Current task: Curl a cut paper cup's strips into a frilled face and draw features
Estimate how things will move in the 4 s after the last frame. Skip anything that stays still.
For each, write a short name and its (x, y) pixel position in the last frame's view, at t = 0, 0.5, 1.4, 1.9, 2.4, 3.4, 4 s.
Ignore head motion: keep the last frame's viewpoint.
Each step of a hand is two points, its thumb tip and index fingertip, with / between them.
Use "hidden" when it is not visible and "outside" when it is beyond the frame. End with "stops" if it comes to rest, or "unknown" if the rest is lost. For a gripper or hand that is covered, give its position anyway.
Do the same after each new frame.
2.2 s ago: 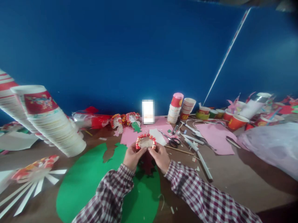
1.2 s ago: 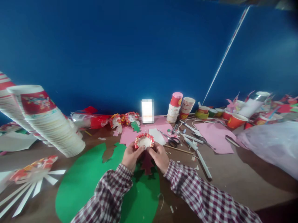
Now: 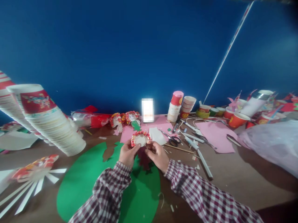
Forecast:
frilled paper cup face: (141, 139) (143, 139) (130, 137) (131, 138) (137, 142) (139, 143) (141, 138)
white paper cup piece: (159, 136) (159, 136) (157, 138) (155, 141) (147, 149) (147, 146) (145, 143)
left hand: (141, 143)/(138, 138) (142, 143)/(139, 137) (129, 138)/(128, 135) (131, 139)/(129, 135) (137, 141)/(135, 136) (138, 142)/(136, 141) (140, 144)/(139, 134)
right hand: (146, 150)/(146, 144) (147, 149)/(146, 144) (160, 139)/(161, 132) (161, 138)/(161, 132) (144, 153)/(146, 150) (147, 152)/(148, 154) (149, 147)/(148, 147)

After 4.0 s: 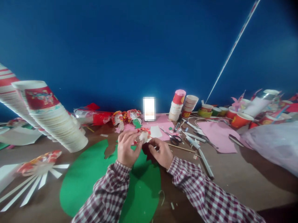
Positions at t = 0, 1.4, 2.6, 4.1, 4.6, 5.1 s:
frilled paper cup face: (142, 136) (138, 141) (135, 139) stops
maroon paper figure cutout: (149, 153) (149, 150) (155, 143) (152, 146) (150, 147) (150, 147)
white paper cup piece: (146, 141) (145, 142) (151, 149) (147, 149) stops
left hand: (141, 142)/(140, 132) (141, 143)/(143, 144) (139, 145)/(135, 144) (149, 146)/(148, 149) (149, 147)/(150, 145) (149, 147)/(151, 144)
right hand: (151, 145)/(149, 145) (151, 144)/(148, 143) (156, 138)/(155, 139) (155, 140)/(154, 139) (154, 142)/(153, 139) (152, 142)/(152, 139)

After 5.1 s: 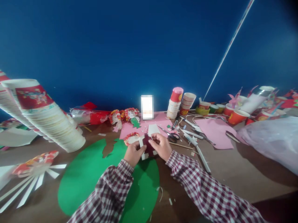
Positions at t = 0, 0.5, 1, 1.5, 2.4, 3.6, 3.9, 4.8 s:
maroon paper figure cutout: (148, 145) (148, 146) (148, 145) (148, 145) (148, 146) (156, 138) (161, 133) (162, 133)
white paper cup piece: (144, 149) (145, 149) (145, 149) (145, 149) (145, 150) (149, 150) (151, 152) (152, 152)
left hand: (147, 145)/(149, 142) (147, 145)/(149, 142) (146, 145)/(148, 144) (146, 145)/(148, 144) (148, 147)/(149, 144) (149, 147)/(150, 147) stops
right hand: (150, 140)/(150, 137) (150, 140)/(150, 138) (150, 140)/(150, 139) (149, 141)/(150, 139) (150, 141)/(150, 138) (158, 133)/(157, 131) (164, 129)/(163, 127) (164, 130)/(164, 127)

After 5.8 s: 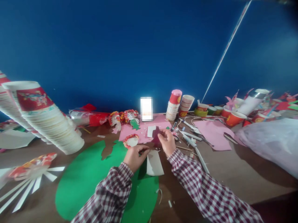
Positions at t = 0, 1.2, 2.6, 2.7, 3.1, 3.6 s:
frilled paper cup face: (132, 141) (133, 143) (132, 140) (133, 139) (135, 140) (148, 149)
maroon paper figure cutout: (157, 136) (146, 151) (153, 158) (156, 151) (153, 127) (152, 130)
white paper cup piece: (154, 164) (154, 164) (158, 156) (160, 151) (153, 132) (154, 131)
left hand: (149, 150)/(150, 148) (130, 142)/(128, 140) (129, 138)/(127, 136) (129, 138)/(127, 136) (132, 138)/(130, 136) (144, 146)/(143, 142)
right hand: (159, 134)/(159, 130) (148, 146)/(146, 140) (162, 164)/(155, 161) (164, 154)/(158, 151) (157, 130)/(155, 128) (176, 145)/(174, 142)

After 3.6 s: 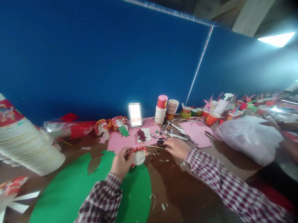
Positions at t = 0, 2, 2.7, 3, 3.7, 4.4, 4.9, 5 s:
frilled paper cup face: (138, 156) (142, 167) (141, 163) (139, 164) (146, 162) stops
green round sheet with cut-out notch: (68, 192) (68, 192) (73, 200) (69, 203) (83, 206) (82, 195) (82, 191) (82, 191)
plain green round sheet: (129, 195) (129, 195) (129, 195) (129, 195) (133, 186) (121, 169) (121, 167) (121, 167)
left hand: (135, 153)/(133, 149) (132, 155)/(129, 151) (127, 199)/(130, 185) (127, 208)/(124, 179) (127, 222)/(127, 201) (115, 203)/(123, 190) (123, 202)/(129, 190) (132, 198)/(138, 187)
right hand: (165, 148)/(163, 146) outside (151, 184)/(146, 171) (150, 184)/(144, 173) (152, 181)/(148, 168) (152, 182)/(149, 168) (150, 188)/(147, 173) (150, 187)/(148, 174)

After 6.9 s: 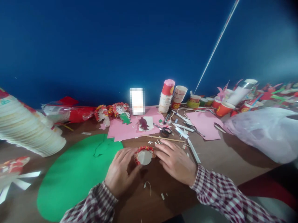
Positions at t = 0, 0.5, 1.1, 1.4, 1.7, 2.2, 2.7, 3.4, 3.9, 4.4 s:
white marker pen: hidden hidden hidden hidden hidden hidden hidden (181, 116) (178, 116) (154, 128)
left hand: (140, 165)/(140, 150) (139, 163)/(140, 151) (140, 164)/(139, 150) (141, 166)/(139, 150) (141, 166)/(139, 150) (136, 160)/(137, 150) (131, 156)/(132, 147) stops
right hand: (162, 159)/(155, 152) (162, 163)/(155, 154) (183, 131)/(180, 125) (185, 127)/(184, 127) (185, 127)/(184, 127) (185, 117)/(185, 117) unknown

